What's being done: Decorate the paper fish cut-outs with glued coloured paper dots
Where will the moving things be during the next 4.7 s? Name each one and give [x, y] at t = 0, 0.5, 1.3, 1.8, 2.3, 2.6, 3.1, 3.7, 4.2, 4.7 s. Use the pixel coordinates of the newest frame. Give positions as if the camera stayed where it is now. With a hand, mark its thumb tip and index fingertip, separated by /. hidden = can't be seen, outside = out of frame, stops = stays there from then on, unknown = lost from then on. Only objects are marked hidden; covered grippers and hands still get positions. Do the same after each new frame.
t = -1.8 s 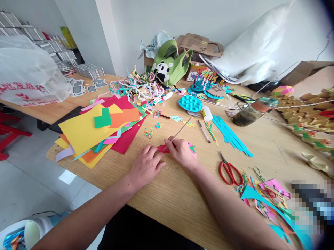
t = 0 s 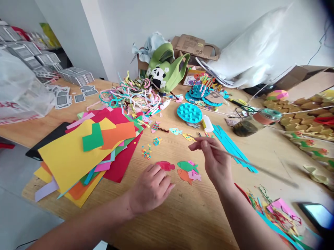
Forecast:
thin wooden skewer: [237, 159] [195, 194] [204, 177] stops
left hand: [173, 183]/[169, 184] [163, 175]/[158, 180] [153, 148]/[158, 141] [162, 149]/[164, 143] [163, 151]/[162, 143] [163, 152]/[162, 149] [163, 151]/[163, 144] [164, 153]/[165, 145] [162, 151]/[163, 146] [163, 152]/[163, 148]
right hand: [202, 143]/[194, 141] [181, 172]/[171, 165] [192, 159]/[186, 154] [191, 159]/[184, 154] stops

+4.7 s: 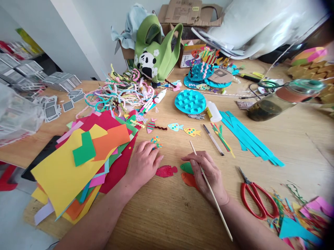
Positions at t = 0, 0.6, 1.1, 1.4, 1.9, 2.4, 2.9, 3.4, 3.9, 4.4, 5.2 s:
thin wooden skewer: [211, 190] [177, 166] [175, 167] [174, 166] [190, 159] [203, 194] [206, 211] [208, 207] [253, 190] [177, 141] [181, 136]
left hand: [161, 156]/[162, 151] [158, 156]/[158, 151] [157, 156]/[158, 152] [158, 156]/[159, 152] [156, 155]/[155, 154] [157, 158]/[157, 161] [166, 200]/[167, 182] [169, 201]/[167, 178] [169, 198]/[167, 175] [172, 201]/[170, 175] [173, 205]/[164, 177]
right hand: [192, 162]/[184, 159] [165, 151]/[156, 147] [163, 151]/[155, 148] [163, 151]/[156, 149] [173, 142]/[167, 142] [185, 172]/[180, 168] [187, 184]/[181, 179] [198, 178]/[192, 169] [208, 153]/[193, 141] [170, 139]/[170, 143] [164, 145]/[163, 150]

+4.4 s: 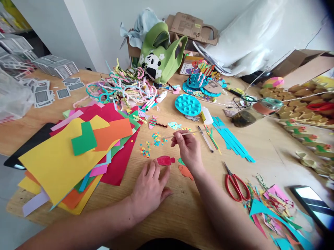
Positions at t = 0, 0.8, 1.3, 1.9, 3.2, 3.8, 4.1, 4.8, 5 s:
thin wooden skewer: [182, 135] [183, 132] [188, 133] [184, 134] [179, 146] stops
small blue paper dot: hidden hidden [161, 142] [161, 152] [161, 158] stops
left hand: [170, 190]/[169, 166] [172, 192]/[164, 169] stops
right hand: [177, 133]/[175, 137] [167, 139]/[166, 144] [170, 139]/[167, 143] [167, 147]/[165, 152] [167, 154]/[163, 158] stops

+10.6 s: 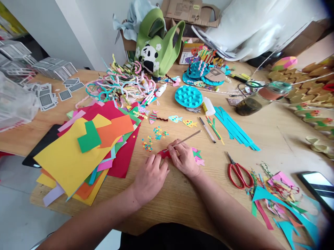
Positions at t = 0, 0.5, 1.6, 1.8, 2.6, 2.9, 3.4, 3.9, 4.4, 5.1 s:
thin wooden skewer: [182, 141] [184, 141] [184, 141] [185, 138] [192, 135] [200, 137] [208, 138] [206, 138] [187, 141] [186, 141]
left hand: [166, 168]/[166, 160] [171, 175]/[169, 160] stops
right hand: [170, 147]/[168, 152] [170, 147]/[168, 152] [170, 147]/[169, 152] [170, 145]/[170, 152] [174, 142]/[173, 147] [179, 141]/[176, 145] [184, 141]/[179, 143] [184, 141]/[179, 145] [174, 146]/[171, 152] [173, 147]/[170, 152]

